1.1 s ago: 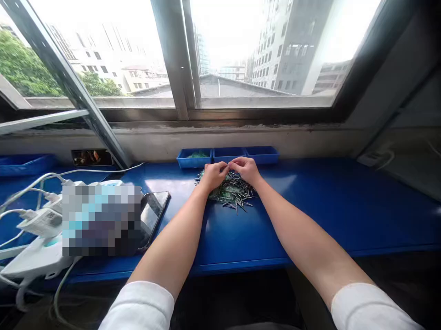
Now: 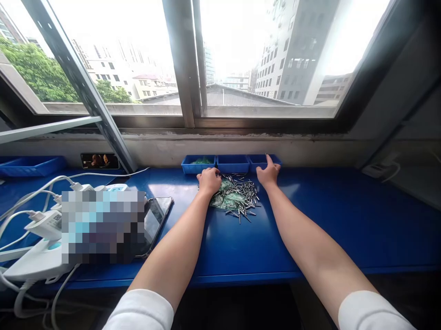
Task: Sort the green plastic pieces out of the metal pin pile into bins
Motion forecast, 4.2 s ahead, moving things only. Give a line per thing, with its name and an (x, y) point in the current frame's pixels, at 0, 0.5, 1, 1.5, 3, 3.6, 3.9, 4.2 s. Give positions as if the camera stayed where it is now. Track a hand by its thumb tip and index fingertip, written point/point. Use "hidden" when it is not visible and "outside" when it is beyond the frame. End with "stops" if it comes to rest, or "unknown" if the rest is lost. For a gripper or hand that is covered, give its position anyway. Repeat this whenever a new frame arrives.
left hand: (217, 175)/(219, 173) (216, 177)/(220, 175) (218, 176)/(222, 175) (228, 178)/(226, 174) (234, 176)/(236, 174) (231, 173)/(232, 175) (231, 174)/(231, 175) (230, 172)/(229, 170)
right hand: (259, 168)/(267, 155) (247, 174)/(248, 159) (244, 176)/(245, 159) (237, 178)/(240, 172) (234, 172)/(235, 171) (235, 169)/(236, 174) (235, 171)/(234, 175) (238, 170)/(236, 171)

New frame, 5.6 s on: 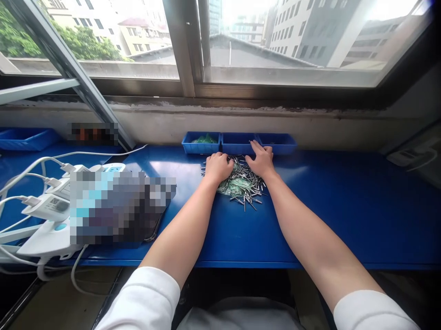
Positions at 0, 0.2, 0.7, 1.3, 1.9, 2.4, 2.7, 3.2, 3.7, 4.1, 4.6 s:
right hand: (247, 157)/(251, 142) (248, 156)/(252, 142) (247, 155)/(252, 141) (246, 157)/(252, 141) (251, 158)/(255, 141) (252, 157)/(256, 140) (254, 155)/(252, 151) (243, 162)/(245, 164) (177, 191)/(172, 188) (138, 228)/(147, 216) (212, 167)/(208, 159)

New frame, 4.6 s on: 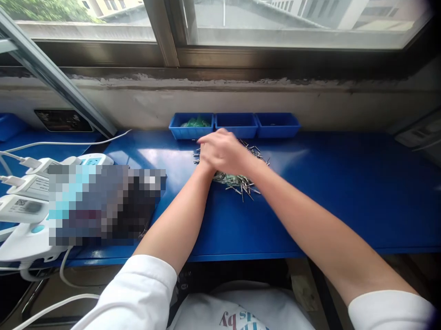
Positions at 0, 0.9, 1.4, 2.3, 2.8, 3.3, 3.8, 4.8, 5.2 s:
metal pin: hidden (238, 147) (240, 139) (238, 140) (237, 139) (236, 140) (238, 140) (258, 127) (272, 116)
left hand: (226, 146)/(224, 144) (229, 143)/(226, 142) (238, 140)/(241, 138) (236, 136)/(232, 149) (231, 138)/(233, 145) (231, 138)/(231, 147) (233, 136)/(232, 146) (216, 138)/(212, 139) (216, 136)/(212, 137)
right hand: (203, 155)/(198, 145) (239, 148)/(242, 151) (240, 137)/(241, 146) (240, 135)/(241, 148) (240, 134)/(242, 150) (240, 135)/(245, 154) (245, 135)/(243, 145) (261, 142)/(258, 131) (264, 139)/(270, 121)

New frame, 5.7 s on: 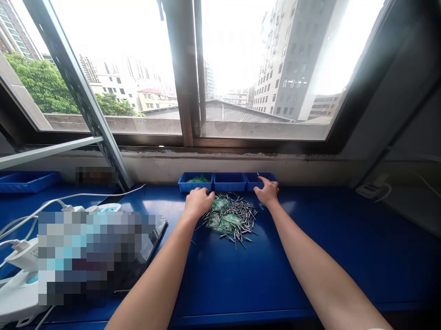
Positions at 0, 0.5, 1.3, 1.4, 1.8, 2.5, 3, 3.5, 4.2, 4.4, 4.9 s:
pile of metal pins and green plastic pieces: (230, 217) (230, 217) (230, 217) (230, 217) (227, 216) (225, 208) (229, 210) stops
left hand: (213, 192)/(209, 193) (216, 224)/(204, 208) (231, 195)/(223, 189) (233, 201)/(223, 189) (212, 247)/(208, 204) (223, 223)/(212, 193) (226, 191)/(225, 190) (226, 199)/(223, 194) (227, 194)/(228, 196) (223, 194)/(225, 195) (219, 191)/(219, 190)
right hand: (256, 188)/(258, 177) (254, 188)/(255, 178) (241, 193)/(242, 191) (242, 191)/(245, 187) (241, 256)/(241, 207) (230, 226)/(232, 193) (241, 192)/(240, 193) (233, 193)/(232, 195) (237, 191)/(235, 197) (233, 193)/(232, 193) (240, 191)/(238, 192)

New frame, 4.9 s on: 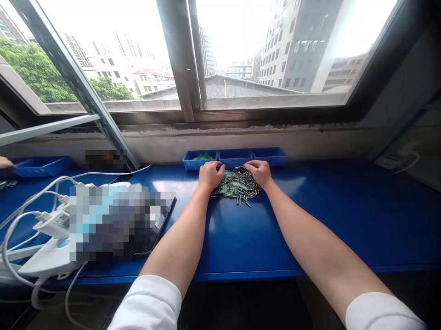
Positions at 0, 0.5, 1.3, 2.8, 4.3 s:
metal pin: (240, 167) (247, 166) (246, 166) (246, 167) (256, 152)
left hand: (224, 166)/(223, 165) (221, 172)/(217, 170) (231, 171)/(218, 168) (224, 173)/(223, 176) (207, 168)/(210, 168)
right hand: (246, 165)/(243, 167) (251, 166)/(248, 169) (250, 166)/(247, 171) (250, 166)/(247, 171) (261, 159)/(260, 153)

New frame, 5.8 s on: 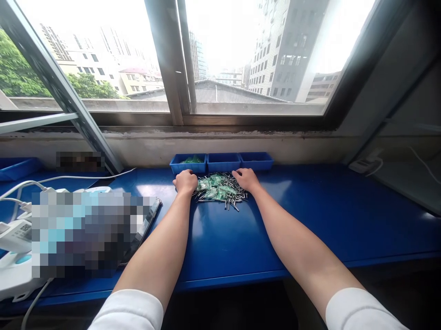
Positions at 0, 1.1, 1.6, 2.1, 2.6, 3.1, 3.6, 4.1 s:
metal pin: hidden hidden (223, 172) (228, 165) (244, 156) hidden hidden hidden
left hand: (192, 177)/(193, 172) (212, 171)/(215, 171) (219, 173)/(221, 173) (206, 167)/(208, 164) (201, 176)/(203, 175) (203, 175)/(205, 174) (211, 176)/(211, 174) (214, 177)/(214, 175)
right hand: (233, 172)/(234, 175) (228, 172)/(227, 166) (226, 173)/(224, 174) (233, 170)/(230, 169) (244, 167)/(244, 159) (243, 169)/(243, 161) (228, 178)/(228, 181) (227, 177)/(228, 181)

